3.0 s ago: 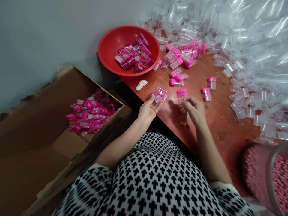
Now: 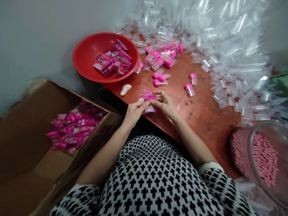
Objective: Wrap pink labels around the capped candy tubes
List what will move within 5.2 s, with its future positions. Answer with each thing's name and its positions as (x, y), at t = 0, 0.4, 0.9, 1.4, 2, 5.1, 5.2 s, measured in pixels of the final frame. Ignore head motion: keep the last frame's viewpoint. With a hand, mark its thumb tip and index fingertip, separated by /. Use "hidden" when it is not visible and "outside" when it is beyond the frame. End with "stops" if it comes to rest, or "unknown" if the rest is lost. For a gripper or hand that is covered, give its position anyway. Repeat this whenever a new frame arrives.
pink-capped candy tube: (189, 90) (190, 90) (161, 111) (154, 114) (156, 109) hidden hidden
pink printed label sleeve: hidden hidden hidden hidden hidden (134, 109) (138, 103)
right hand: (150, 101)/(153, 95) (183, 90)/(189, 88) (162, 111)/(162, 114) (154, 113)/(155, 115) (156, 109)/(157, 111) unknown

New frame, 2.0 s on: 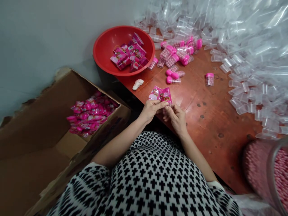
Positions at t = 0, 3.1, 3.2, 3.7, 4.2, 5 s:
pink-capped candy tube: (210, 79) (210, 79) (210, 79) (210, 79) (209, 77) (165, 108)
pink printed label sleeve: hidden (144, 103) (148, 99) (156, 94) (149, 95) (158, 96)
left hand: (169, 102)/(167, 108) (148, 107)/(145, 111) (147, 101)/(149, 104) (159, 98)/(155, 102) (151, 97)/(148, 99) (156, 91)/(156, 92)

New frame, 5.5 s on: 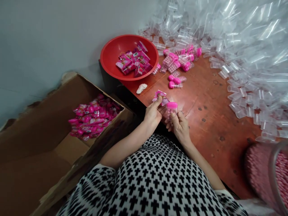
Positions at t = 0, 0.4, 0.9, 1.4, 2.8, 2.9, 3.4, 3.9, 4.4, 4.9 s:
pink-capped candy tube: (171, 112) (170, 110) (172, 109) (172, 108) (168, 107) (169, 106) hidden hidden hidden hidden
pink printed label sleeve: (163, 100) (165, 101) (171, 93) (170, 94) (164, 98) (167, 101) hidden hidden hidden hidden
left hand: (162, 95)/(162, 97) (166, 95)/(165, 100) (176, 100)/(173, 102) (176, 101)/(171, 106) (168, 104)/(167, 108) (170, 107)/(168, 113) (102, 101)/(120, 95) (150, 95)/(146, 89) (165, 105)/(166, 103) (162, 103)/(160, 107)
right hand: (171, 112)/(170, 117) (170, 111)/(169, 116) (172, 111)/(169, 114) (170, 110)/(168, 111) (171, 114)/(170, 110) (171, 113)/(171, 112) (171, 106)/(170, 110) (172, 110)/(171, 115) (172, 101)/(174, 101) (163, 90)/(164, 90)

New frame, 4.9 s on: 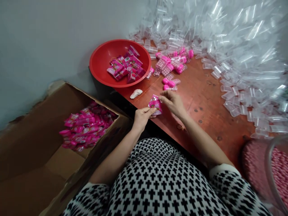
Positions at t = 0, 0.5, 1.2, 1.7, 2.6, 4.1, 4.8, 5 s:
pink-capped candy tube: (170, 88) (178, 100) (165, 116) (164, 116) (163, 116) (161, 113) (157, 113) (114, 110)
pink-capped candy tube: (174, 83) (183, 94) (185, 102) stops
pink printed label sleeve: (155, 106) (152, 106) (157, 106) (161, 102) (163, 105) (158, 101) (154, 110) (111, 108)
left hand: (157, 108)/(156, 112) (154, 103)/(151, 108) (156, 102)/(156, 104) (165, 107)/(163, 108) (166, 112)/(163, 118) (160, 106)/(161, 112) (164, 119)/(164, 124) (112, 115)/(126, 112)
right hand: (158, 95)/(159, 95) (177, 97)/(178, 92) (162, 119)/(163, 117) (163, 117)/(164, 117) (163, 117)/(163, 119) (163, 119)/(165, 119) (160, 117)/(165, 117) (158, 118)/(162, 118)

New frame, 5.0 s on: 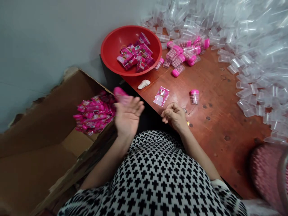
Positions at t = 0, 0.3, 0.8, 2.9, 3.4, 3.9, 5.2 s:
pink-capped candy tube: (195, 97) (195, 97) (195, 97) hidden (206, 110) (174, 108) (170, 106)
pink printed label sleeve: (162, 96) (162, 96) (164, 93) hidden hidden (168, 96) (171, 95)
left hand: (120, 100)/(134, 100) (157, 98)/(155, 92) (162, 95)/(163, 94) unknown
right hand: (165, 109)/(168, 110) (170, 106)/(172, 110) (171, 102)/(174, 102) unknown

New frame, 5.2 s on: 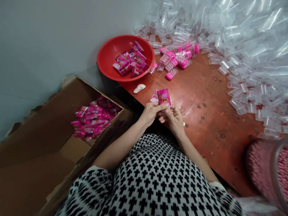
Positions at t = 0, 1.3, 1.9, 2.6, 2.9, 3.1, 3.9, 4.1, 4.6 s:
pink-capped candy tube: (171, 74) (171, 74) (171, 74) (176, 83) (176, 93) (162, 105) (162, 106) (162, 106) (161, 111)
pink printed label sleeve: hidden (158, 99) (156, 98) (150, 99) (150, 98) (152, 96) (156, 90) (157, 93) (159, 99)
left hand: (169, 105)/(166, 110) (157, 99)/(159, 97) (158, 100)/(157, 103) (148, 92)/(148, 95) (146, 92)/(147, 95) (149, 93)/(150, 94) (161, 96)/(160, 104) (162, 98)/(159, 106) (164, 106)/(163, 111)
right hand: (166, 110)/(167, 108) (166, 103)/(167, 105) (160, 94)/(161, 91) (174, 85)/(177, 82) (169, 93)/(173, 97) (159, 104)/(161, 108) (159, 104)/(160, 108) (160, 105)/(160, 109) (169, 99)/(167, 104)

